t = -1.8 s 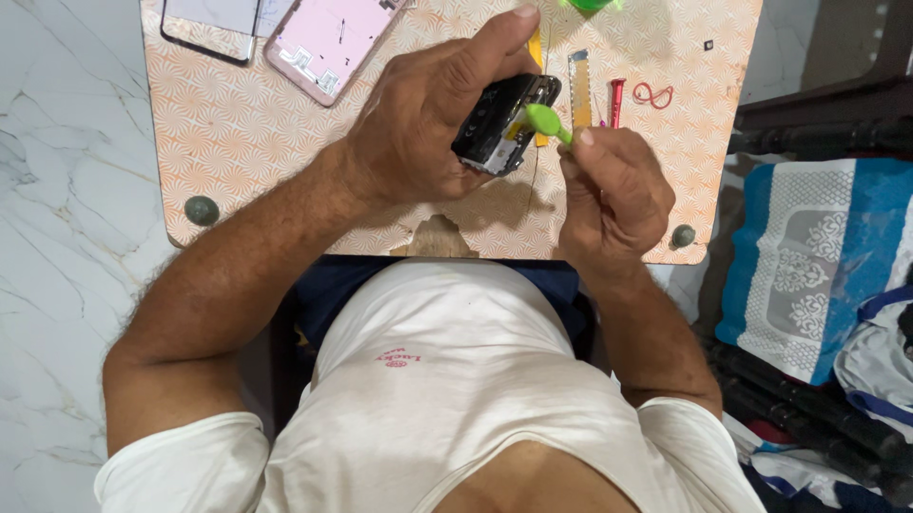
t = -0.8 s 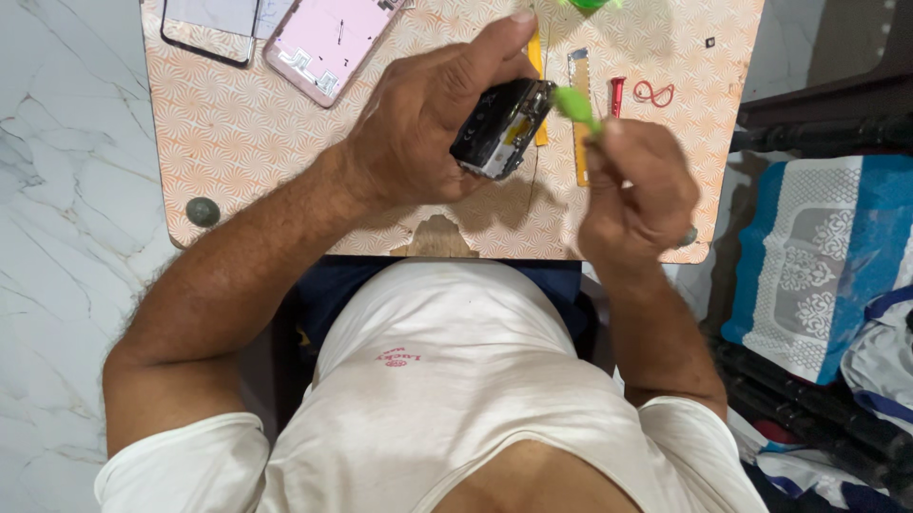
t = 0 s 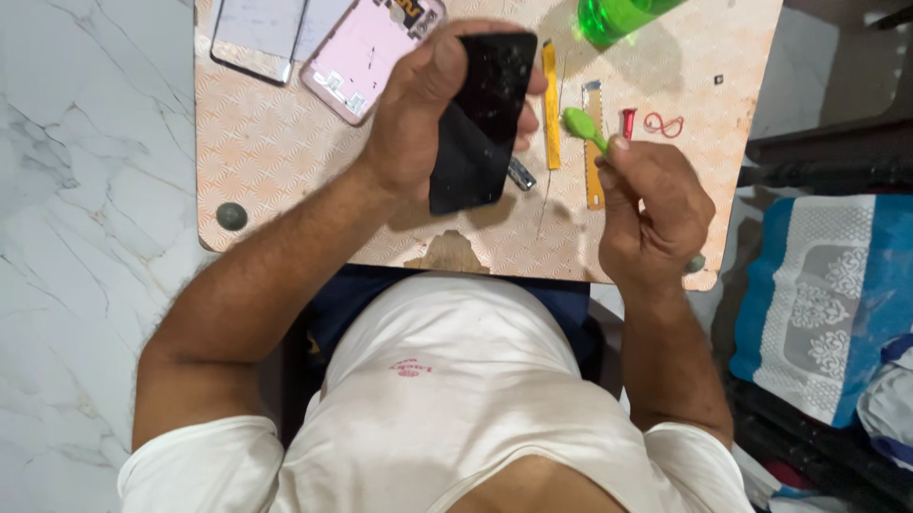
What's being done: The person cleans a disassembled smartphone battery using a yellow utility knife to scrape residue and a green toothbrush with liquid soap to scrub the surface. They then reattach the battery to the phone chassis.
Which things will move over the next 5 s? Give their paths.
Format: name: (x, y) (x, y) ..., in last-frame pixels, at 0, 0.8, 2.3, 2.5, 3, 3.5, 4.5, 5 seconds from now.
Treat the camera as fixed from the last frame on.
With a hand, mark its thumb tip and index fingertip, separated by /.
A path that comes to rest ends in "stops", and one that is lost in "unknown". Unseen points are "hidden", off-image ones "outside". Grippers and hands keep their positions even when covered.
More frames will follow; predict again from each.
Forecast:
black smartphone with open back: (482, 123) (480, 167) (471, 163) (458, 180) (455, 162) (464, 147) (458, 193) (433, 187)
green toothbrush: (611, 151) (533, 133) (507, 163) (528, 140) (553, 140) (548, 186) (575, 129) (537, 185)
left hand: (446, 60)/(518, 36) (418, 60)/(543, 79) (488, 80)/(535, 121) (454, 78)/(529, 123) (452, 85)/(492, 123) (426, 85)/(468, 102) (465, 196)/(517, 165) (430, 174)/(481, 125)
right hand: (604, 162)/(615, 148) (556, 140)/(537, 116) (532, 168)/(497, 162) (547, 145)/(520, 132) (576, 162)/(548, 144) (521, 201)/(520, 160) (538, 131)/(538, 107) (534, 194)/(536, 163)

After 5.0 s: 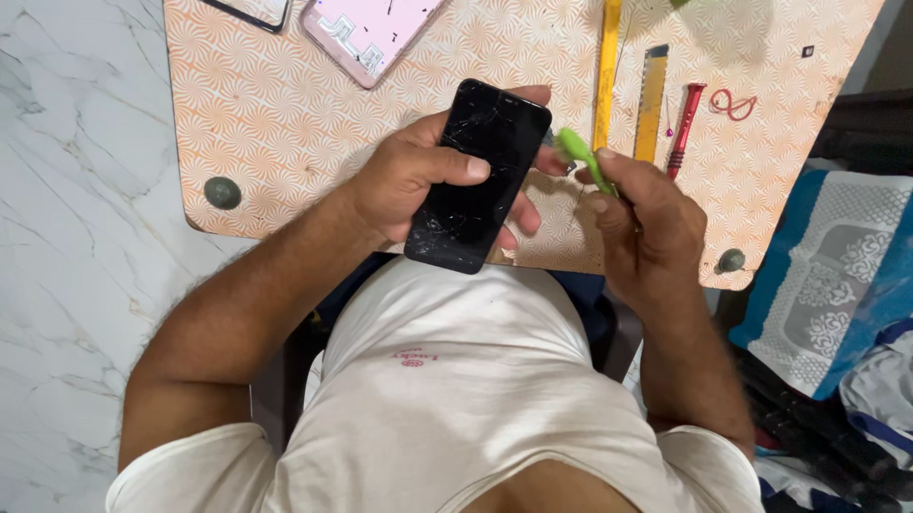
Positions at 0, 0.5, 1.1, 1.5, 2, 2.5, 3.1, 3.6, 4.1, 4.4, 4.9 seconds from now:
black smartphone with open back: (478, 177) (494, 179) (511, 186) (516, 196) (525, 196) (537, 178) (521, 185) (517, 180) (516, 178) (519, 176) (507, 172)
green toothbrush: (605, 185) (587, 145) (586, 155) (617, 131) (547, 249) (558, 231) (539, 232) (552, 221) (608, 160) stops
left hand: (479, 169)/(544, 96) (500, 188)/(543, 88) (518, 192)/(570, 105) (531, 200)/(580, 123) (528, 208)/(588, 138) (534, 198)/(612, 126) (528, 196)/(603, 137) (524, 190)/(600, 124) (523, 188)/(597, 119) (525, 186)/(594, 113) (517, 178)/(580, 104)
right hand: (598, 193)/(610, 159) (600, 162)/(579, 134) (607, 163)/(594, 144) (627, 151)/(621, 124) (565, 249)/(558, 232) (544, 240)/(568, 216) (549, 240)/(548, 210) (569, 222)/(566, 194) (622, 179)/(610, 147) (617, 170)/(615, 144) (615, 169)/(610, 144)

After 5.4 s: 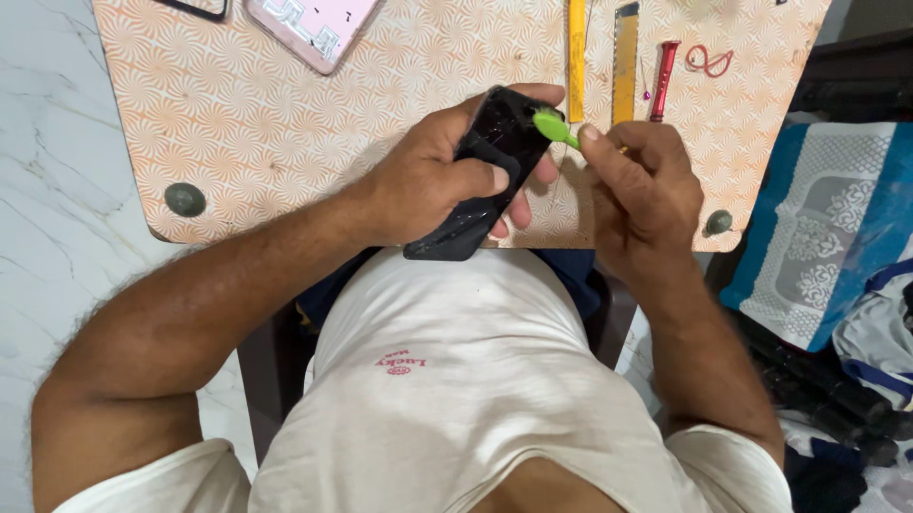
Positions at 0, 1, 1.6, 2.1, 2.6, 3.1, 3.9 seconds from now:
black smartphone with open back: (484, 174) (490, 151) (508, 171) stops
green toothbrush: (586, 148) (614, 126) (612, 118) (602, 138) (587, 141) (582, 141) (607, 138)
left hand: (497, 178)/(555, 88) (502, 155)/(569, 47) (521, 177)/(586, 108) (516, 169)/(585, 73) (514, 168)/(582, 72) (514, 165)/(584, 69) (509, 177)/(588, 82)
right hand: (595, 161)/(580, 133) (603, 128)/(615, 109) (610, 120)/(620, 104) (602, 140)/(610, 125) (600, 143)/(597, 129) (601, 145)/(596, 131) (594, 138)/(605, 124)

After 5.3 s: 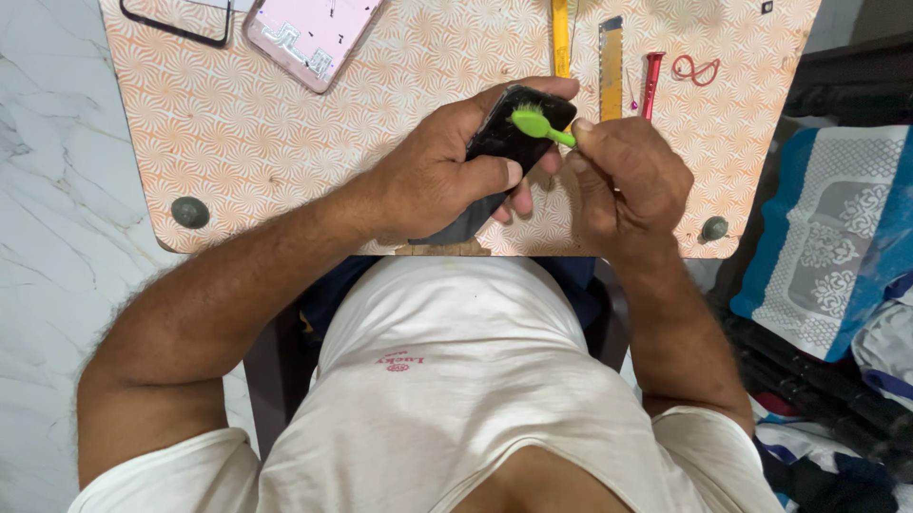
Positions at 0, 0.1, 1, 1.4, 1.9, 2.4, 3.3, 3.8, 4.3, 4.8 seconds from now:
green toothbrush: (579, 144) (586, 141) (571, 144) (567, 144) (564, 147) (563, 147) (564, 148) (599, 140) (581, 148) (631, 148)
left hand: (504, 180)/(568, 84) (505, 179)/(565, 85) (511, 176)/(559, 83) (510, 175)/(557, 81) (511, 172)/(553, 84) (513, 172)/(550, 80) (516, 180)/(554, 82) (512, 187)/(561, 80) (510, 197)/(561, 95) (496, 199)/(559, 94)
right hand: (569, 146)/(583, 131) (573, 143)/(585, 127) (564, 145)/(573, 133) (558, 147)/(570, 132) (552, 149)/(563, 133) (549, 151)/(562, 133) (548, 154)/(562, 137) (595, 142)/(602, 128) (581, 154)/(589, 137) (626, 146)/(633, 129)

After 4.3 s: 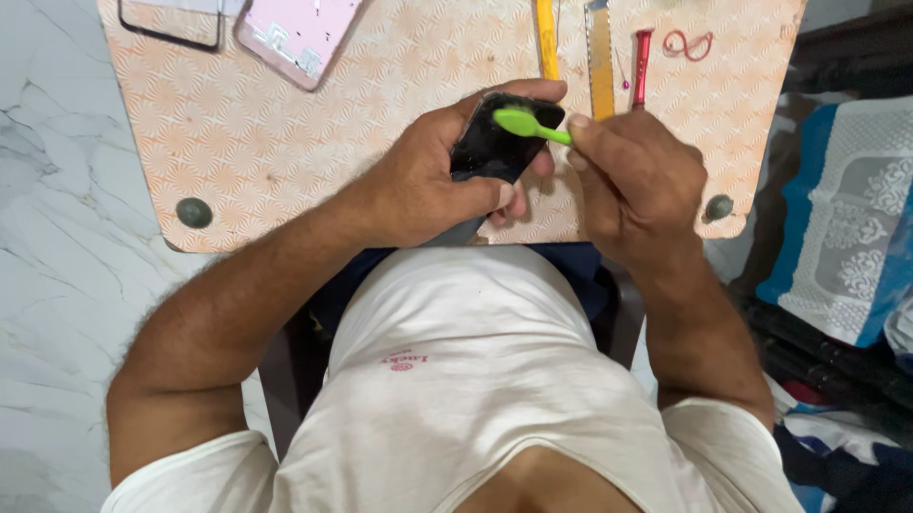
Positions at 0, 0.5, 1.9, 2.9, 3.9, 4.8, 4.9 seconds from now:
black smartphone with open back: (485, 171) (478, 173) (478, 179) (483, 185) (439, 130) (522, 84) (508, 90)
green toothbrush: (573, 140) (625, 137) (597, 132) (642, 155) (621, 129) (599, 99) (599, 99)
left hand: (503, 193)/(549, 86) (488, 197)/(547, 85) (495, 202)/(544, 94) (497, 205)/(552, 101) (384, 25)/(472, 50) (470, 40)/(478, 39) (458, 46)/(460, 44)
right hand: (575, 146)/(580, 128) (621, 135)/(625, 118) (595, 130)/(602, 116) (629, 153)/(638, 141) (625, 144)/(630, 140) (519, 148)/(511, 122) (515, 154)/(507, 124)

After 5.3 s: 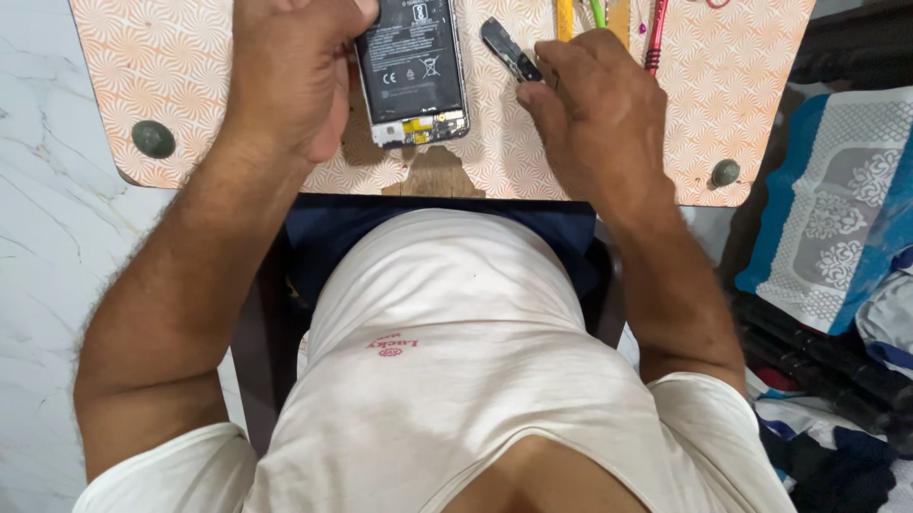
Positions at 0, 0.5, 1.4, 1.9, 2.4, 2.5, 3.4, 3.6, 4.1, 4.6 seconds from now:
black smartphone with open back: (407, 43) (415, 28) (489, 77) (475, 65) (479, 55) (479, 54) (488, 54) (491, 58) (493, 57) (501, 43)
small black phone speaker module: (512, 53) (508, 60) (545, 84) (547, 77) (497, 121) (495, 121) (483, 119) (483, 121) (494, 118) (511, 113)
left hand: (374, 2)/(355, 5) (380, 3)/(373, 2) (495, 72)/(496, 72) (478, 43)/(485, 41) (456, 52)/(449, 83) (455, 54)/(447, 88) (458, 62)/(453, 95) (461, 80)/(438, 92) (476, 107)/(476, 42) (477, 105)/(476, 5)
right hand: (530, 95)/(545, 61) (519, 85)/(535, 60) (556, 95)/(572, 95) (568, 93)/(587, 89) (512, 151)/(520, 112) (512, 147)/(518, 111) (506, 139)/(501, 102) (509, 135)/(503, 101) (521, 132)/(513, 94) (527, 133)/(535, 62)

